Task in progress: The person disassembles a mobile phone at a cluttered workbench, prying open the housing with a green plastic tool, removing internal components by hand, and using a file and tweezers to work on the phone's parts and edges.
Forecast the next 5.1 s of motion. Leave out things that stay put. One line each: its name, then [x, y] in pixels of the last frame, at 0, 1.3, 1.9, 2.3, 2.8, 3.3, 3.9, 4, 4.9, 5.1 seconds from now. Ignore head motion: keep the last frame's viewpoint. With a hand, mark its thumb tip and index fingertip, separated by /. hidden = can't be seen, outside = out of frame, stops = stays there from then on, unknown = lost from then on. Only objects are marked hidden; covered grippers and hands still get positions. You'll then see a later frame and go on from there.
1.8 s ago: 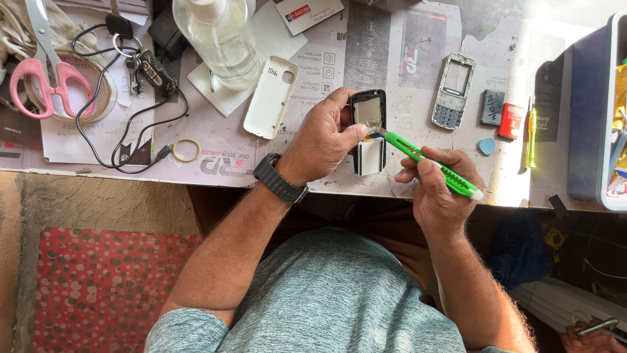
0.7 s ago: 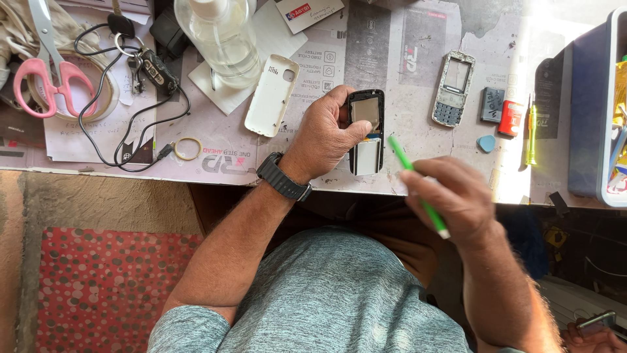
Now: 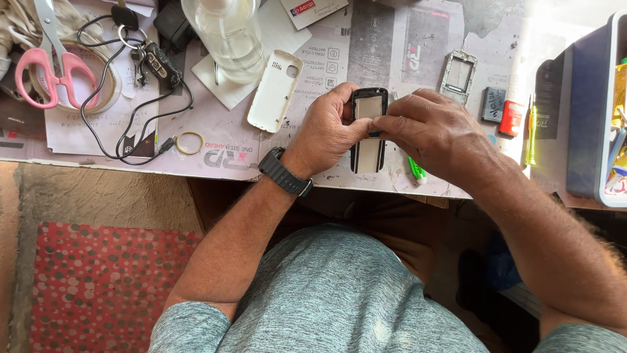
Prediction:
black opened mobile phone: [368, 130] [373, 133] [375, 129] [376, 129] [377, 131] [377, 130] [382, 127] [383, 127] [391, 138] [392, 138]
left hand: [374, 121]/[372, 104] [372, 104]/[396, 95] [372, 100]/[400, 94] [372, 104]/[399, 104] [377, 123]/[396, 114] [380, 124]/[395, 123] [372, 105]/[398, 111] [371, 104]/[397, 109] [376, 132]/[403, 127] [379, 130]/[406, 125]
right hand: [384, 138]/[378, 126] [385, 142]/[396, 134] [393, 125]/[400, 124] [396, 124]/[403, 126] [397, 121]/[402, 124] [390, 132]/[393, 121] [403, 120]/[406, 126] [403, 118]/[408, 123] [414, 124]/[416, 126] [413, 126]/[415, 127]

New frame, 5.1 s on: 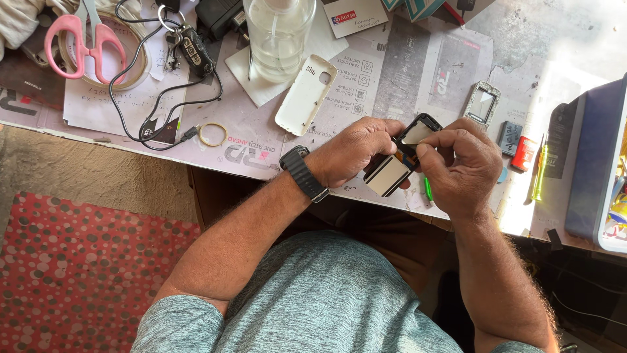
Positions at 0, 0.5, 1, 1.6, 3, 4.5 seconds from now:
right hand: [425, 145]/[426, 146] [426, 148]/[431, 146] [408, 149]/[414, 139] [408, 146]/[412, 145] [461, 143]/[456, 147] [383, 251]/[393, 232]

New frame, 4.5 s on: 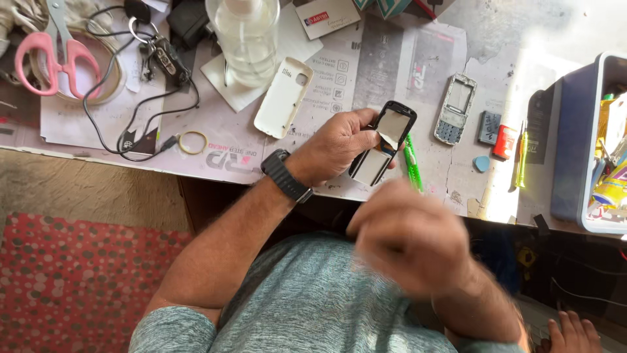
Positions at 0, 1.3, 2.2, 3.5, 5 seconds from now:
left hand: [380, 135]/[398, 130] [368, 144]/[387, 134] [361, 132]/[387, 129] stops
right hand: [374, 248]/[383, 228] [392, 143]/[398, 141] [394, 137]/[398, 136] [415, 137]/[418, 133] [398, 136]/[406, 126]

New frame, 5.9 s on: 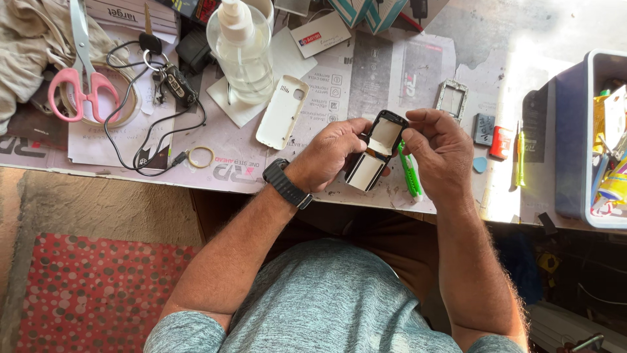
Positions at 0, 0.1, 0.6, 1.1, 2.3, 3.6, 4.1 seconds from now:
left hand: [361, 143]/[389, 135] [360, 143]/[390, 134] [372, 147]/[391, 135] [362, 128]/[390, 134] [374, 129]/[390, 131] [374, 133]/[383, 146] [371, 136]/[385, 145]
right hand: [406, 132]/[410, 118] [408, 132]/[410, 118] [404, 135]/[407, 121] [404, 134]/[406, 120] [390, 163]/[389, 147] [405, 139]/[410, 141] [407, 142]/[413, 145]

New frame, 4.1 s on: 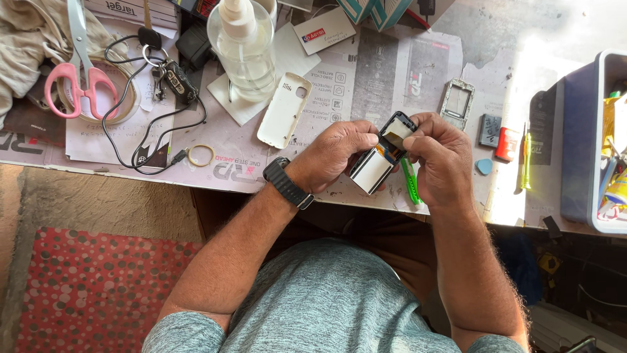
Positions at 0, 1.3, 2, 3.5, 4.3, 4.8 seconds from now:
black opened mobile phone: [383, 153] [380, 150] [372, 155] [367, 150] [363, 129] [368, 131]
left hand: [374, 135]/[387, 144] [372, 131]/[388, 145] [368, 129]/[387, 140] [369, 137]/[385, 107] [360, 113]/[382, 98] [370, 120]/[387, 101]
right hand: [411, 142]/[416, 145] [402, 146]/[405, 145] [385, 151]/[392, 145] [382, 142]/[387, 136] [374, 125]/[374, 115] [380, 120]/[383, 117]

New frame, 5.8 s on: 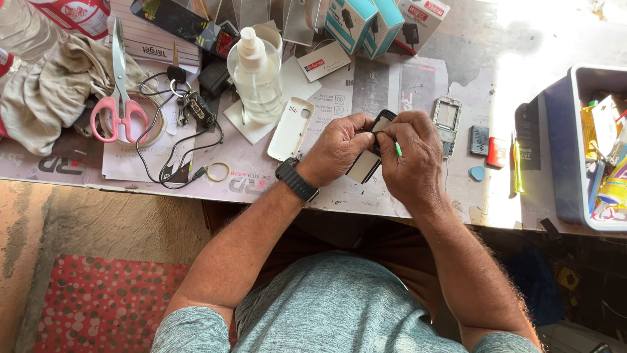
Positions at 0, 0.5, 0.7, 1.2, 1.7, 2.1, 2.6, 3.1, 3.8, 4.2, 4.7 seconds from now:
left hand: [373, 136]/[386, 133] [373, 137]/[382, 136] [373, 135]/[381, 137] [374, 132]/[383, 134] [375, 133]/[384, 137] [371, 138]/[381, 140] [375, 138]/[385, 140] [379, 141]/[379, 145] [375, 134]/[380, 137] stops
right hand: [380, 134]/[386, 135] [386, 128]/[391, 131] [388, 127]/[394, 130] [392, 122]/[399, 128] [399, 121]/[402, 129] [392, 127]/[398, 131] [390, 147]/[388, 136] [382, 136]/[387, 134] [382, 126]/[390, 131] [387, 125]/[392, 130] [390, 123]/[394, 131]

